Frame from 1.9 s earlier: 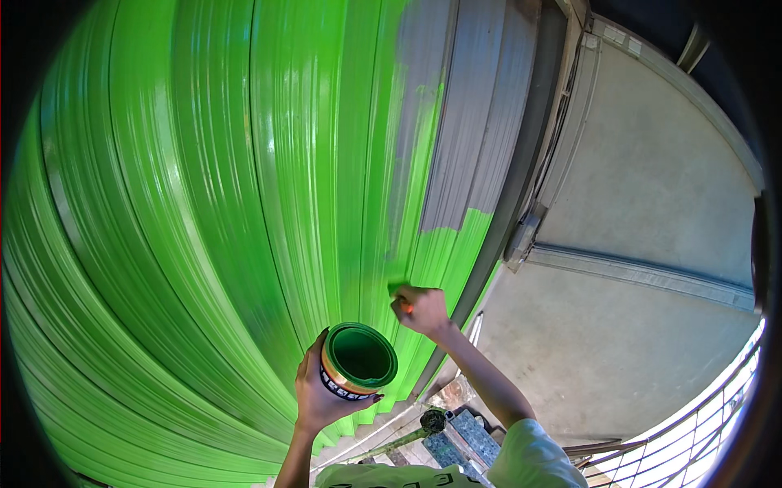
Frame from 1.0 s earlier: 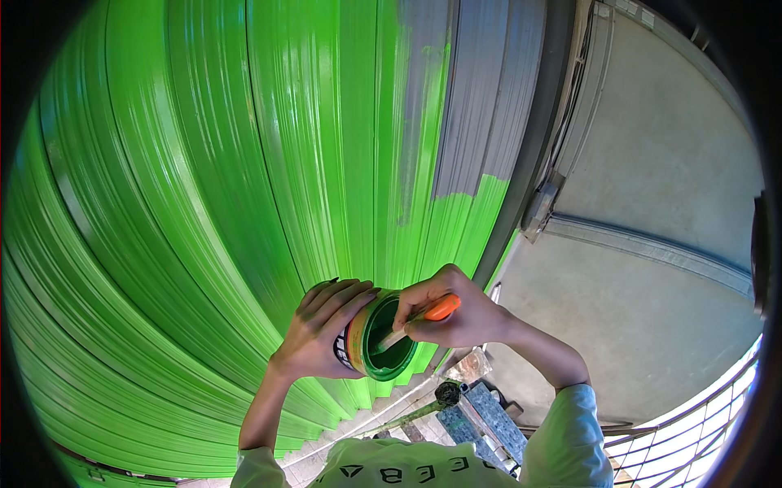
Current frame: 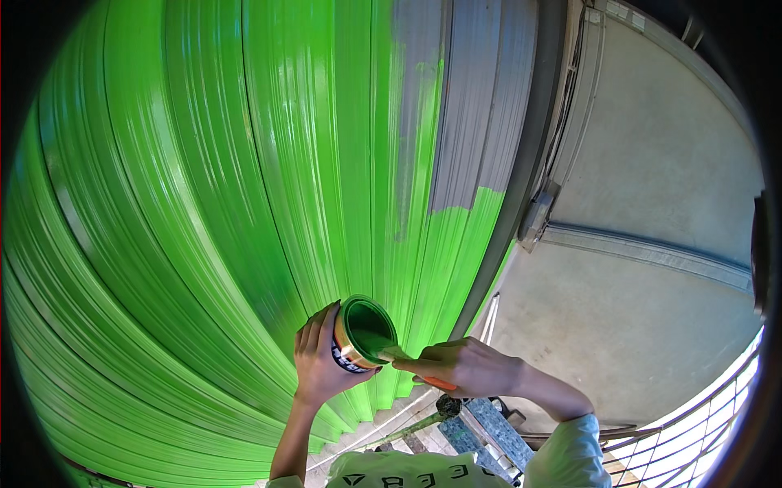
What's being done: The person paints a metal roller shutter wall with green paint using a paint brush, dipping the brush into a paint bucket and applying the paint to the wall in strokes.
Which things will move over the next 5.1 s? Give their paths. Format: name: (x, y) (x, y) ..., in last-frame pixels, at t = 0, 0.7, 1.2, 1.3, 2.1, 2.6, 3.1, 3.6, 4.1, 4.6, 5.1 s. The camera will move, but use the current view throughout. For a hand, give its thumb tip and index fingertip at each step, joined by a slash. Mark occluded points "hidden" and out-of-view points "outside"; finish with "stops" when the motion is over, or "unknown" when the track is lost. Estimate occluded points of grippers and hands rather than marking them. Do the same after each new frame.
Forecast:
paint brush with orange handle: (409, 365) (415, 352) (419, 344) (428, 324) (415, 261) (428, 218) (402, 194) (397, 269) (425, 102) (451, 17) (446, 124)
left hand: (377, 362)/(340, 307) (395, 356)/(341, 308) (395, 350)/(333, 303) (393, 350)/(330, 304) (387, 361)/(331, 315) (387, 362)/(331, 315) (386, 363)/(329, 316) (384, 366)/(328, 319) (390, 364)/(335, 309) (398, 364)/(344, 302) (396, 364)/(344, 301)
right hand: (430, 379)/(402, 364) (433, 378)/(425, 359) (435, 365)/(427, 348) (443, 345)/(435, 327) (413, 274)/(408, 259) (421, 238)/(420, 223) (393, 205)/(399, 199) (392, 267)/(398, 266) (415, 119)/(425, 113) (444, 25)/(449, 31) (437, 122)/(448, 128)

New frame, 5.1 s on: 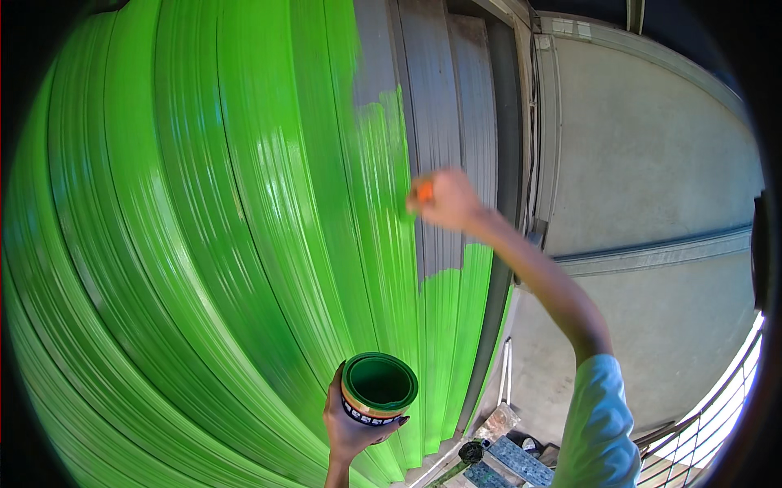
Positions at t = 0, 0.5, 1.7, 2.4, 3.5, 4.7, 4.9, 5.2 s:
open can of green paint: (378, 389) (377, 389) (389, 395) (379, 392) (379, 376) (383, 366) (383, 366) (400, 374)
paint brush with orange handle: (418, 195) (426, 207) (438, 375) (426, 357) (444, 348) (450, 297) (435, 109) outside
left hand: (404, 417)/(350, 366) (404, 417)/(348, 367) (384, 421)/(384, 352) (385, 427)/(372, 357) (405, 405)/(350, 351) (412, 397)/(346, 340) (418, 399)/(347, 337) (426, 409)/(363, 343)
right hand: (410, 195)/(421, 198) (426, 219)/(421, 207) (444, 365)/(442, 370) (430, 335)/(429, 352) (476, 335)/(450, 335) (472, 279)/(449, 281) (449, 95)/(426, 100) outside

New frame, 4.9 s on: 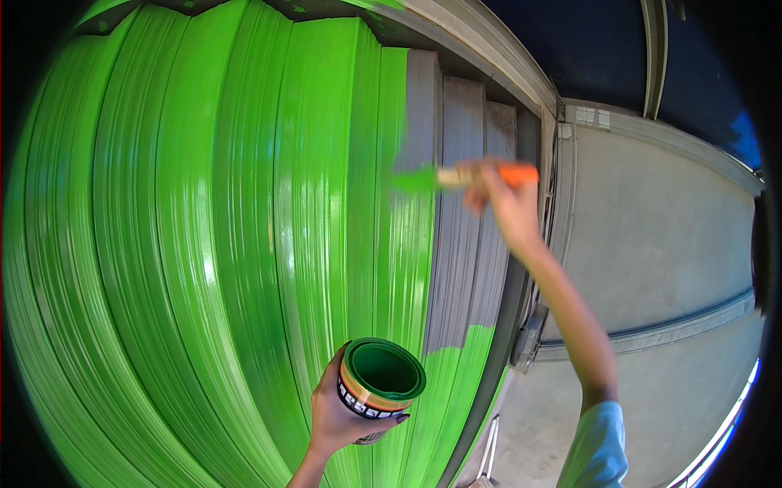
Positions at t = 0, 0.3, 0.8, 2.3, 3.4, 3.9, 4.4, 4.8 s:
open can of green paint: (380, 379) (393, 389) (384, 409) (372, 354) (351, 307) (359, 306) (360, 316) (369, 313)
paint brush with orange handle: (462, 177) (439, 54) (431, 67) (446, 70) (411, 70) (444, 88) (453, 107) (450, 77)
left hand: (404, 416)/(355, 348) (409, 426)/(367, 356) (405, 440)/(367, 379) (375, 393)/(342, 325) (340, 363)/(337, 267) (348, 344)/(342, 255) (350, 354)/(348, 266) (361, 349)/(357, 263)
right hand: (473, 168)/(457, 170) (433, 57)/(435, 53) (424, 73)/(425, 66) (439, 71)/(442, 64) (403, 70)/(409, 66) (440, 83)/(449, 91) (454, 98)/(450, 102) (450, 69)/(451, 73)

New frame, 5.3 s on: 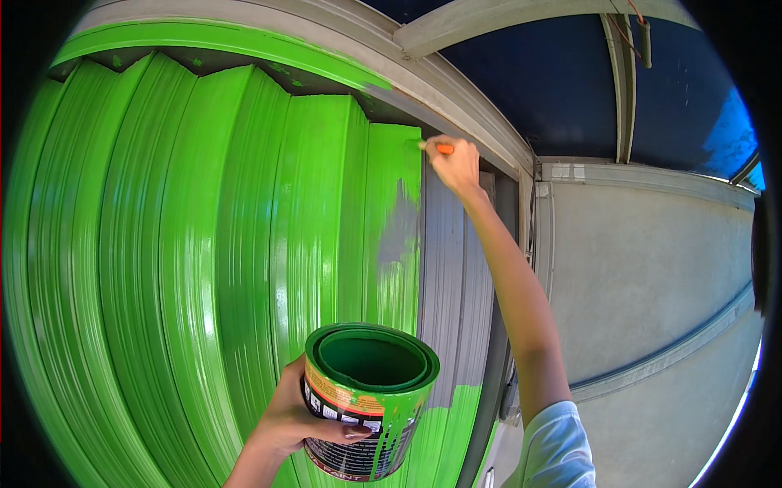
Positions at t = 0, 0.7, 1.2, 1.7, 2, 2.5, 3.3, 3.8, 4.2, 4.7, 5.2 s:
open can of green paint: (368, 401) (367, 411) (370, 409) (362, 410) (351, 413) (355, 415) (356, 421) (355, 425) (352, 466) (369, 476) (369, 479)
paint brush with orange handle: (430, 146) (437, 177) (444, 174) (442, 191) (435, 248) (431, 237) (439, 243) (435, 286) (460, 379) (422, 463) (408, 464)
left hand: (357, 436)/(351, 356) (357, 446)/(350, 369) (361, 444)/(352, 368) (350, 444)/(345, 371) (341, 448)/(338, 374) (346, 448)/(341, 376) (340, 454)/(335, 383) (337, 456)/(327, 388) outside/(337, 428) outside/(368, 435) outside/(372, 439)
right hand: (424, 147)/(428, 147) (439, 178)/(436, 180) (448, 178)/(441, 181) (443, 190)/(439, 190) (441, 239)/(434, 238) (442, 231)/(436, 228) (441, 259)/(436, 257) (438, 296)/(435, 291) (484, 355)/(472, 367) (410, 459)/(438, 464) (396, 458)/(420, 467)

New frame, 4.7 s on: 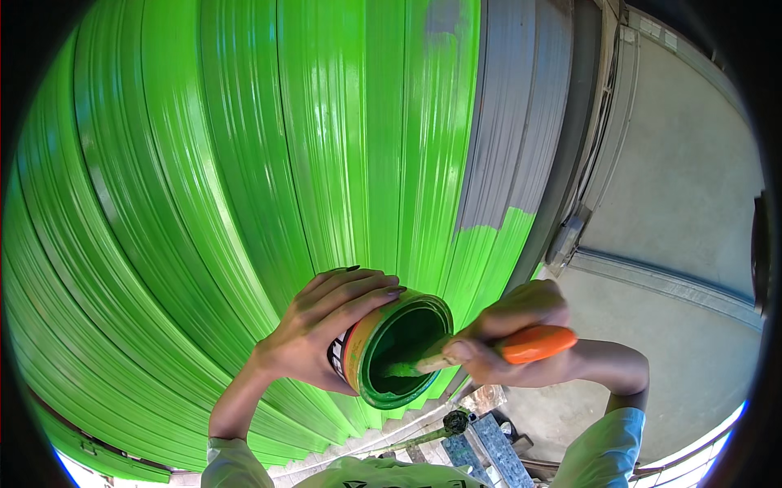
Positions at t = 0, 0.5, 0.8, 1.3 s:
open can of green paint: (391, 349) (392, 351) (380, 320) (372, 295)
paint brush with orange handle: (464, 355) (444, 349) (449, 291) (449, 289)
left hand: (378, 375)/(396, 290) (379, 378)/(402, 295) (381, 364)/(373, 272) (384, 338)/(352, 250)
right hand: (450, 349)/(486, 360) (430, 339)/(460, 353) (482, 250)/(460, 278) (498, 254)/(466, 270)

